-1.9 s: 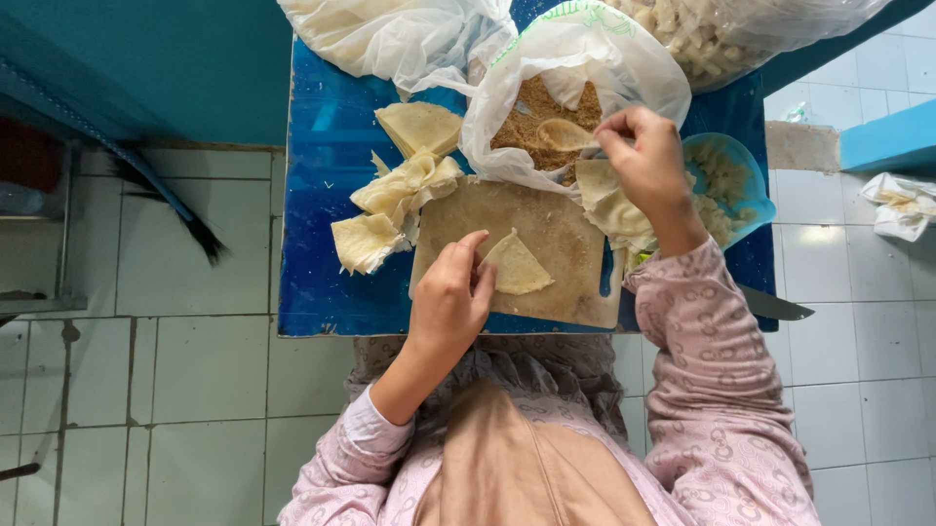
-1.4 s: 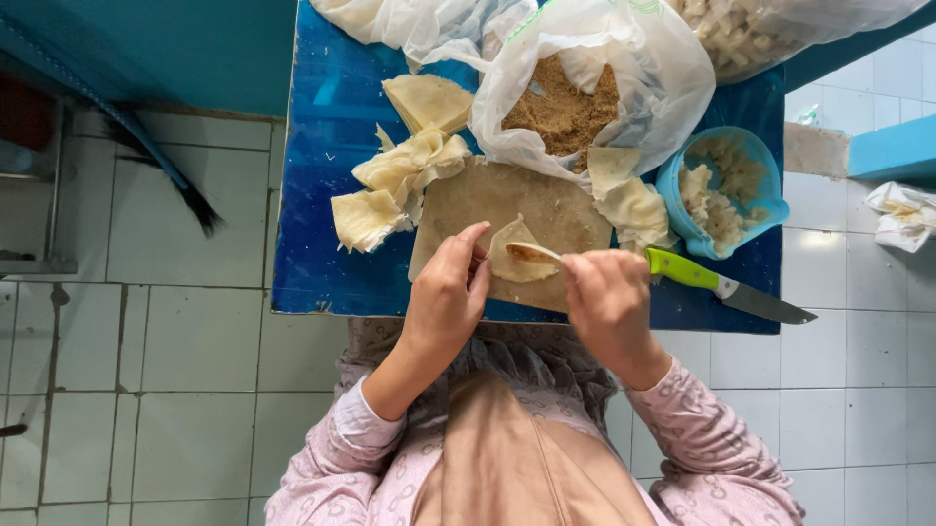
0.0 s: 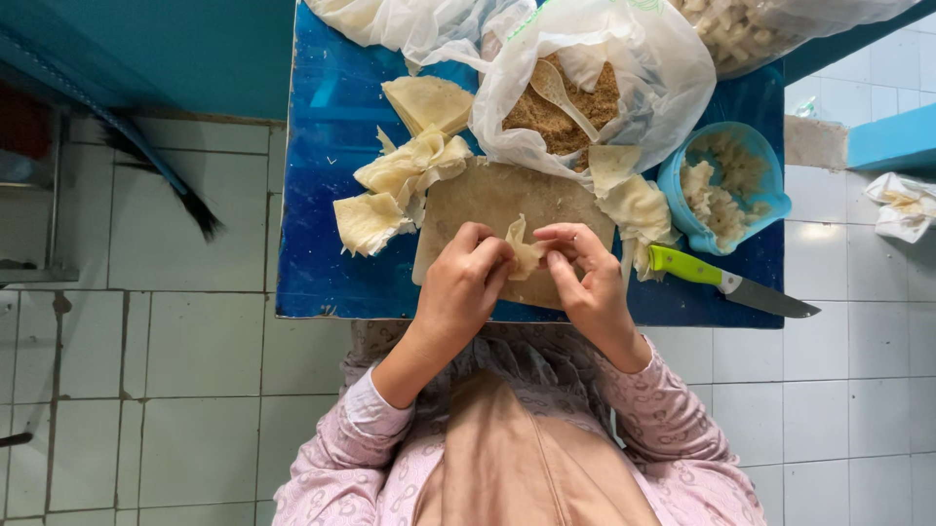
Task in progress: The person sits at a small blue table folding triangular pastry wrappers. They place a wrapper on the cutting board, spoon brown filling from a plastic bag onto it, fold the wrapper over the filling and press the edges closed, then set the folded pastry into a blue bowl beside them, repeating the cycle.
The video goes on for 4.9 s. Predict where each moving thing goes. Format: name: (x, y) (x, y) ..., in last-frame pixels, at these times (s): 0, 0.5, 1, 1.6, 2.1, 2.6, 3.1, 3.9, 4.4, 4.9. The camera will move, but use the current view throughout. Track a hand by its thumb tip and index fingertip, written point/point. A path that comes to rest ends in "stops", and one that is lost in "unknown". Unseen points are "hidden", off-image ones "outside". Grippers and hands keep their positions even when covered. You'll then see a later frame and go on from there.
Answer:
triangular pastry wrapper: (521, 253) (519, 244) (519, 245) (527, 242) (525, 240) (528, 239) (526, 270) (530, 253) (555, 214) hidden
left hand: (507, 265)/(505, 258) (509, 261)/(511, 246) (497, 285)/(505, 259) (513, 254)/(512, 248) (505, 256)/(503, 249) (518, 255)/(532, 222) (508, 309)/(519, 275) (512, 260)/(513, 201) (442, 247)/(424, 185) (476, 263)/(478, 221)
right hand: (548, 253)/(541, 234) (523, 256)/(532, 251) (538, 291)/(528, 264) (535, 265)/(534, 255) (532, 260)/(533, 248) (527, 261)/(530, 241) (538, 304)/(535, 272) (534, 266)/(538, 231) (567, 226)/(571, 208) outside

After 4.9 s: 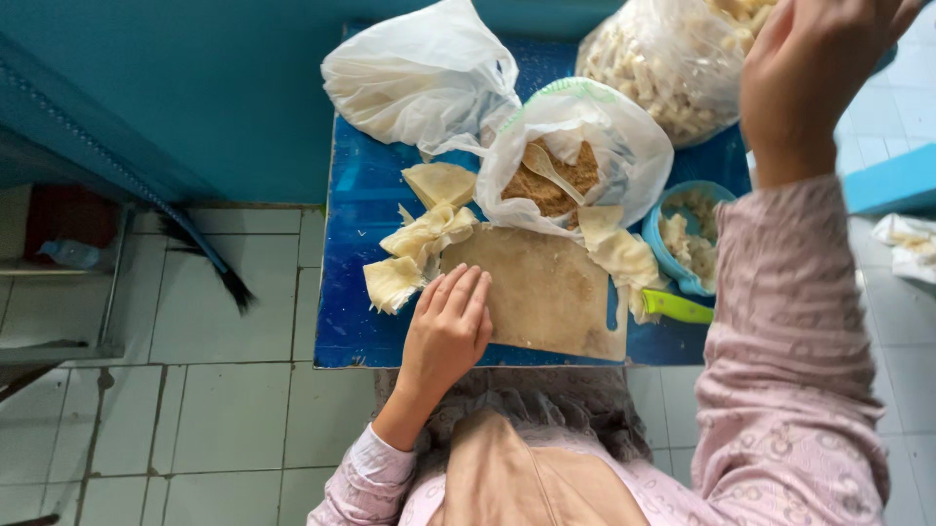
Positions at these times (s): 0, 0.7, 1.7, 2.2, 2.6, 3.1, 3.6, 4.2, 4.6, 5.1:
stack of triangular pastry wrappers: (440, 183) hidden (496, 292) (483, 289) (468, 282) (476, 250) (469, 290) (430, 299) (455, 301) (490, 300)
triangular pastry wrapper: hidden hidden hidden hidden (515, 285) (509, 258) stops
triangular pastry wrapper: hidden hidden hidden hidden hidden hidden hidden (527, 265) (512, 297) (527, 281)
left hand: (483, 306)/(482, 272) (480, 323)/(482, 294) (505, 285)/(514, 258) (506, 291)/(495, 260) (501, 289)/(484, 258) (489, 259)/(469, 225) (419, 287)/(473, 248) (441, 286)/(441, 265) (487, 297)/(478, 280) (500, 303)/(490, 281)
right hand: (758, 23)/(759, 5) (416, 151)/(415, 147) (542, 296)/(538, 294) (542, 306)/(541, 293) (528, 281)/(527, 273) (520, 253)/(526, 247) (489, 308)/(492, 294) (545, 264)/(537, 267) (533, 300)/(525, 280) (538, 275)/(535, 268)

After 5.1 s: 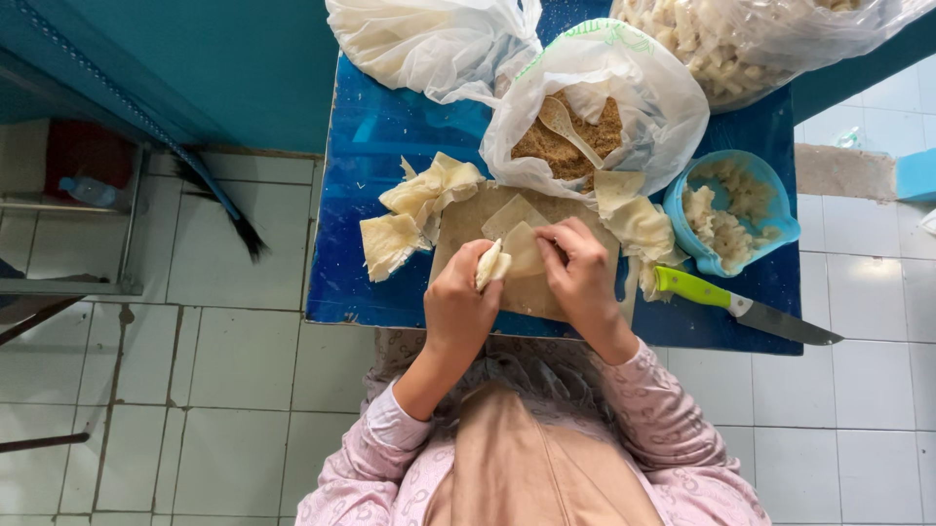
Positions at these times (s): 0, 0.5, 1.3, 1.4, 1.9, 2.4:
stack of triangular pastry wrappers: (490, 266) (457, 237) (450, 263) (450, 262) (427, 265) (450, 271)
triangular pastry wrapper: (524, 248) (506, 229) (490, 233) stops
triangular pastry wrapper: hidden hidden hidden hidden (511, 242) (500, 275)
left hand: (498, 270)/(488, 246) (471, 244)/(463, 210) (444, 269)/(470, 213) (450, 273)/(468, 212) (429, 258)/(435, 224) (478, 275)/(486, 257)
right hand: (542, 243)/(539, 235) (533, 228)/(534, 215) (466, 292)/(466, 268) (468, 287)/(469, 268) (539, 228)/(528, 225) (517, 293)/(514, 271)

